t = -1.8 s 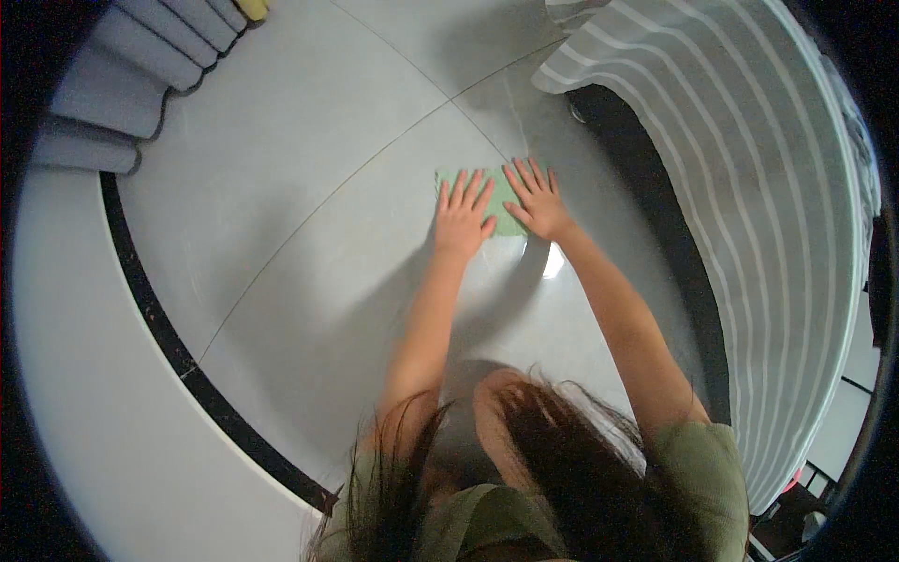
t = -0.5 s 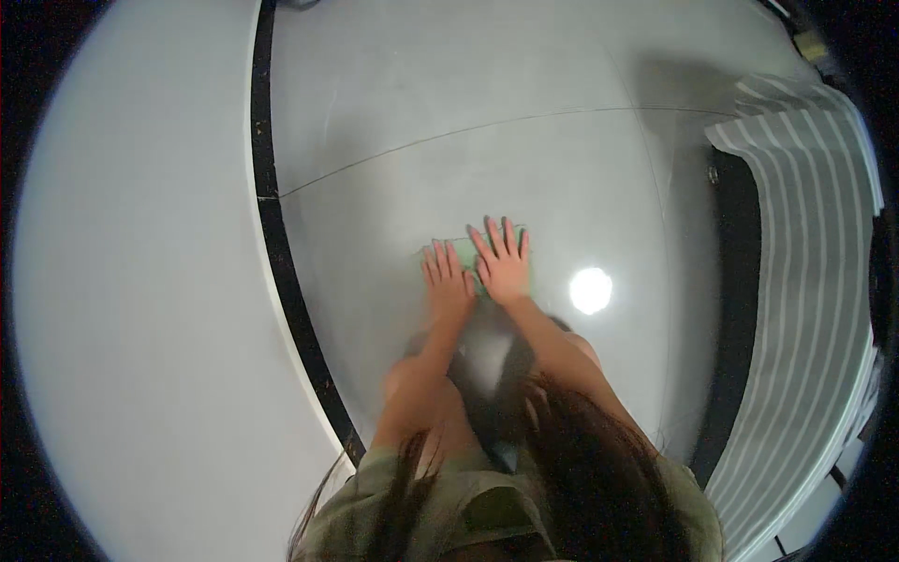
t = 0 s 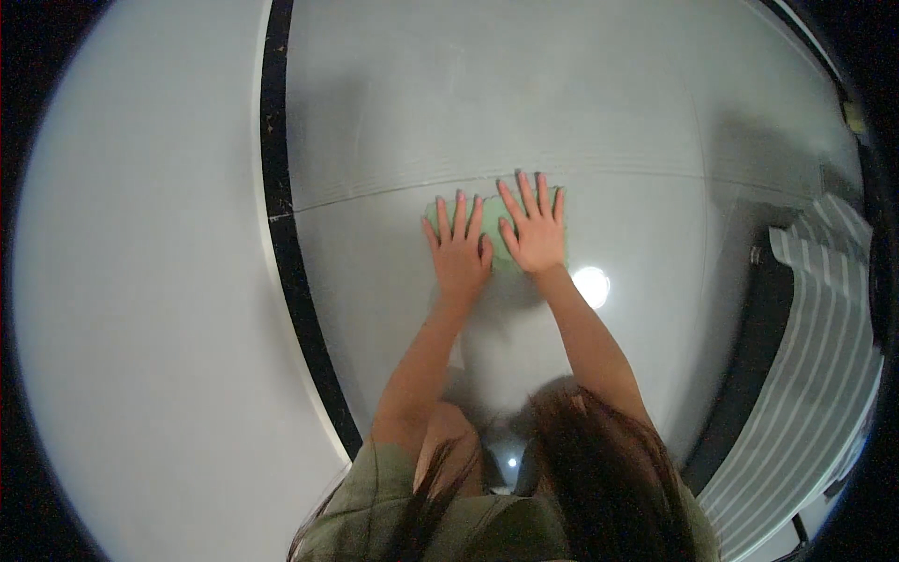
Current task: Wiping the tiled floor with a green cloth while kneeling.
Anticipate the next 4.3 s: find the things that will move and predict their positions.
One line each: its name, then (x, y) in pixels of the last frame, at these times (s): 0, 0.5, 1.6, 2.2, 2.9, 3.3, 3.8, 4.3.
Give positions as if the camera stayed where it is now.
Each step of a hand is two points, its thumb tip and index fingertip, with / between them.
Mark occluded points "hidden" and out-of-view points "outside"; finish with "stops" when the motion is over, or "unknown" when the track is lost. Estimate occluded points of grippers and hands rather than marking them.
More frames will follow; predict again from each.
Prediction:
green cloth: (496, 229) (541, 128) (477, 189) (457, 219) (473, 277) (442, 361) (381, 260) (407, 292)
left hand: (479, 236)/(474, 199) (526, 133)/(533, 93) (464, 218)/(459, 171) (441, 238)/(443, 195) (465, 287)/(460, 257) (447, 378)/(427, 359) (376, 266)/(360, 240) (406, 300)/(385, 274)
right hand: (501, 220)/(501, 183) (548, 117)/(558, 81) unknown

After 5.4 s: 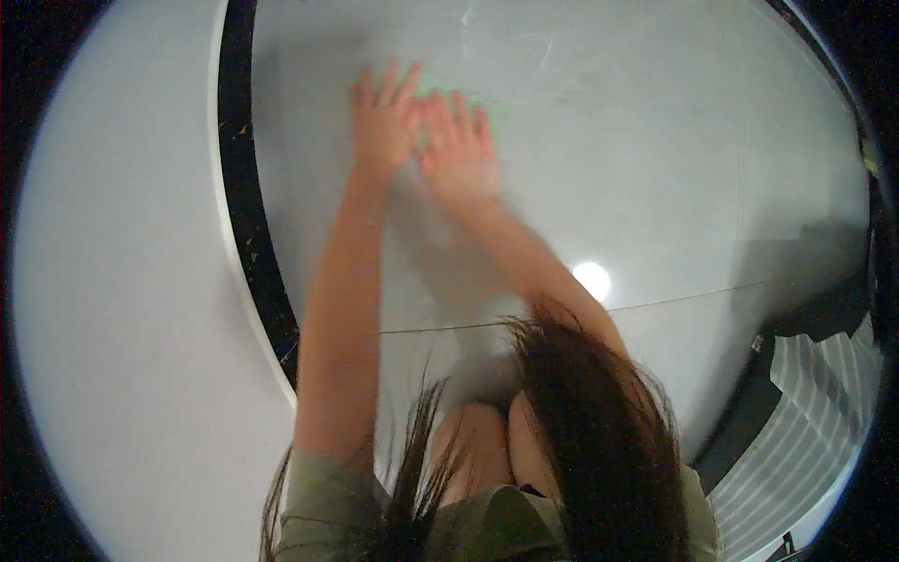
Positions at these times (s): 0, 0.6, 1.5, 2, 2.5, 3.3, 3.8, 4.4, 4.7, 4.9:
green cloth: (428, 118) (417, 174) (449, 75) (488, 262) (561, 131) (428, 222) (603, 109) (692, 155) (694, 159) (684, 157)
left hand: (421, 111)/(423, 76) (396, 168)/(398, 129) (436, 68)/(439, 34) (479, 257)/(476, 224) (563, 127)/(566, 90) (397, 226)/(391, 186) (584, 106)/(591, 65) (683, 154)/(701, 126) (679, 159)/(698, 132) (672, 157)/(692, 131)
right hand: (425, 154)/(431, 108) (395, 216)/(403, 169) (442, 96)/(453, 54) (492, 288)/(489, 247) (570, 151)/(569, 109) (410, 248)/(419, 203) (583, 125)/(611, 97) (682, 161)/(703, 148) (681, 167)/(700, 153) (672, 167)/(691, 152)

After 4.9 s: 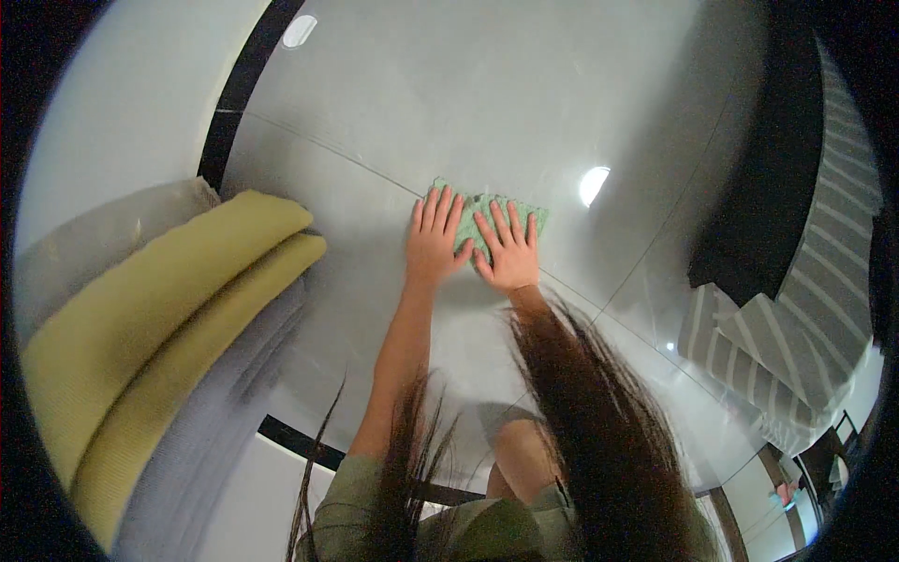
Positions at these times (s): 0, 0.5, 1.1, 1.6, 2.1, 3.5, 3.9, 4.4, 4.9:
green cloth: (479, 225) (487, 234) (473, 235) (481, 233) (462, 217) (610, 227) (517, 241) (529, 123) (400, 281)
left hand: (472, 237)/(461, 195) (472, 249)/(465, 208) (463, 253)/(455, 213) (465, 251)/(459, 210) (450, 229)/(443, 187) (597, 244)/(609, 208) (508, 256)/(509, 215) (521, 137)/(520, 99) (403, 294)/(373, 273)
right hand: (479, 247)/(480, 212) (482, 260)/(481, 223) (476, 263)/(472, 228) (479, 257)/(477, 222) (466, 240)/(466, 202) (600, 246)/(618, 222) (516, 257)/(520, 225) (530, 137)/(540, 107) (405, 300)/(389, 271)

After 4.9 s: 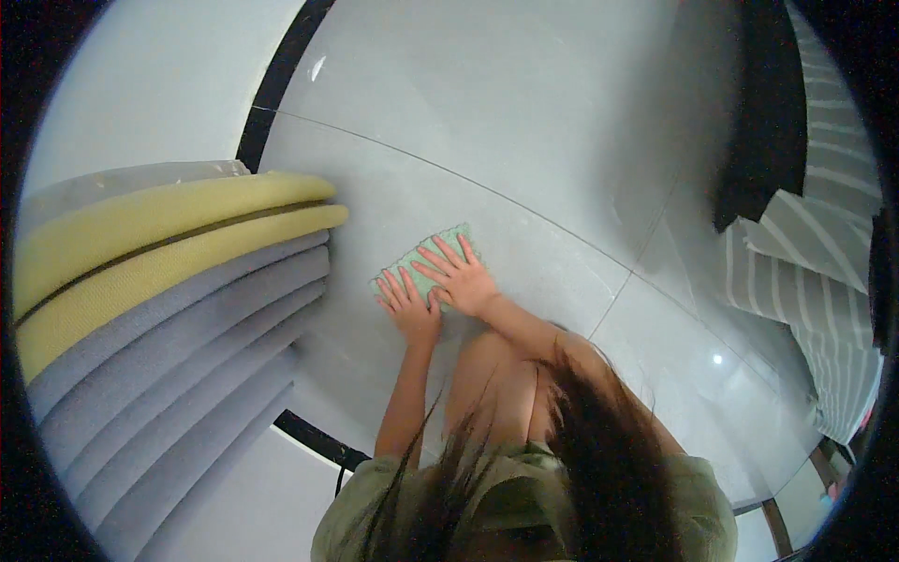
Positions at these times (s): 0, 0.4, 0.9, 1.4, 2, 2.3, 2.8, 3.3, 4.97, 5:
green cloth: (427, 271) (406, 123) (423, 145) (354, 188) (414, 49) (460, 26) (453, 31) (455, 37) stops
left hand: (431, 287)/(400, 266) (403, 136)/(386, 104) (422, 162)/(404, 127) (344, 199)/(326, 167) (398, 58)/(395, 30) (451, 32)/(449, 7) (446, 42)/(447, 19) (443, 52)/(446, 27) stops
right hand: (433, 290)/(416, 259) (408, 136)/(401, 106) (429, 162)/(423, 130) (351, 212)/(342, 183) (414, 60)/(417, 33) (464, 35)/(466, 9) (459, 39)/(461, 14) (460, 46)/(459, 20) stops

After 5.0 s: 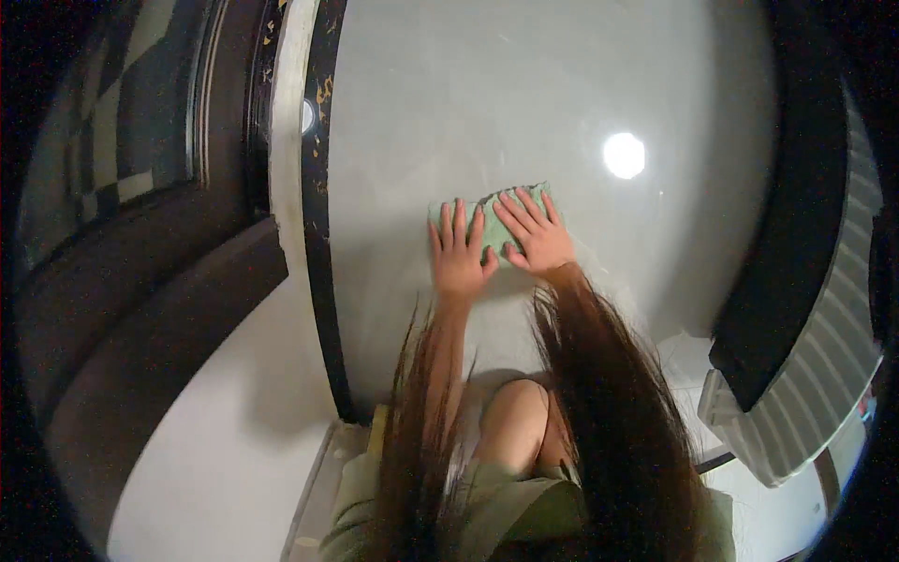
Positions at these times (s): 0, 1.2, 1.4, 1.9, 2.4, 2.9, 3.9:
green cloth: (493, 228) (417, 125) (405, 174) (499, 329) (550, 165) (510, 269) (629, 159)
left hand: (490, 247)/(477, 209) (399, 123)/(386, 93) (394, 162)/(381, 132) (491, 331)/(487, 304) (542, 171)/(545, 138) (503, 274)/(510, 245) (625, 158)/(639, 129)
right hand: (510, 243)/(498, 203) (418, 144)/(419, 107) (412, 197)/(410, 161) (509, 340)/(508, 312) (553, 173)/(570, 141) (517, 290)/(526, 257) (629, 155)/(648, 130)

